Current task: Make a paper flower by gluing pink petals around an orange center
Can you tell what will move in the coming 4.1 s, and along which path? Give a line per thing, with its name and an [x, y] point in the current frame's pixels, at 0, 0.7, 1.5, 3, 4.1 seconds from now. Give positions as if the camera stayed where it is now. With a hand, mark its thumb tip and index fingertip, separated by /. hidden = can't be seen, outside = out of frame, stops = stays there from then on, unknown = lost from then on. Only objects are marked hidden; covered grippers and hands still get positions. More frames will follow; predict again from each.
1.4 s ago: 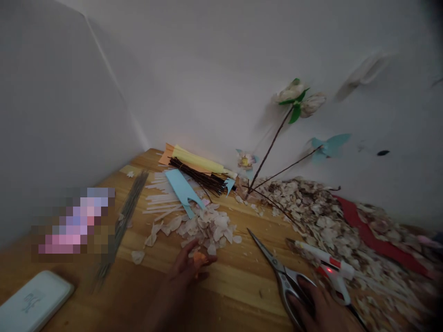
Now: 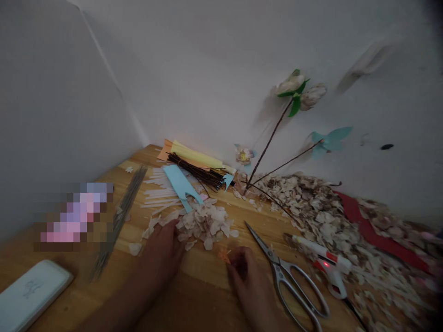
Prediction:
left hand: [181, 239]/[179, 225] [178, 241]/[182, 223] [182, 242]/[185, 225] [228, 265]/[216, 246] [226, 267]/[218, 251]
right hand: [231, 263]/[231, 263] [233, 272]/[231, 260] [230, 269]/[231, 262] [352, 294]/[366, 291] unknown

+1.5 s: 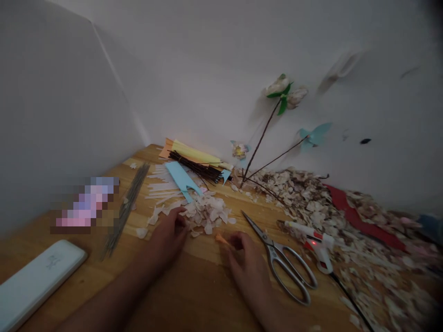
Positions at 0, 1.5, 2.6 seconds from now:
left hand: [185, 226]/[187, 211] [226, 241]/[216, 228] [225, 243]/[218, 232]
right hand: [228, 246]/[230, 241] [335, 263]/[348, 262] unknown

